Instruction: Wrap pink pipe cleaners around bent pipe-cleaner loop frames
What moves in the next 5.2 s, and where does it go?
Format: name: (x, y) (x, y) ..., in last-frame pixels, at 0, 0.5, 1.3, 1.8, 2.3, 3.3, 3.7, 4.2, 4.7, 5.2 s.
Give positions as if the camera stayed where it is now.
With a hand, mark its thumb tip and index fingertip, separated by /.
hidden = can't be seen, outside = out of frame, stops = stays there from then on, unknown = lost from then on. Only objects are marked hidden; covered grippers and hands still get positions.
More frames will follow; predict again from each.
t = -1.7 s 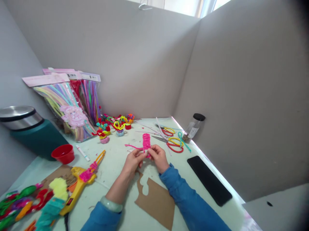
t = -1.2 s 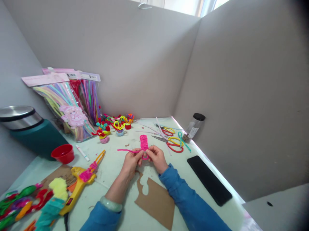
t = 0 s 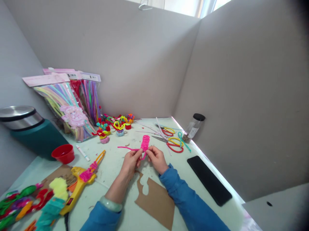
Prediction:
pink pipe-cleaner loop frame with wrapping strand: (145, 145) (146, 146) (149, 146) (152, 145) (149, 147) (149, 148) (145, 147) (146, 146) (141, 144) (143, 145)
left hand: (143, 149)/(142, 157) (144, 149)/(143, 157) (146, 154)/(147, 158) (143, 152)/(145, 152) (143, 150)/(144, 155) (146, 151)/(145, 154) (143, 149)/(142, 153) (144, 150)/(144, 153) (139, 147)/(138, 154) (146, 150)/(143, 153)

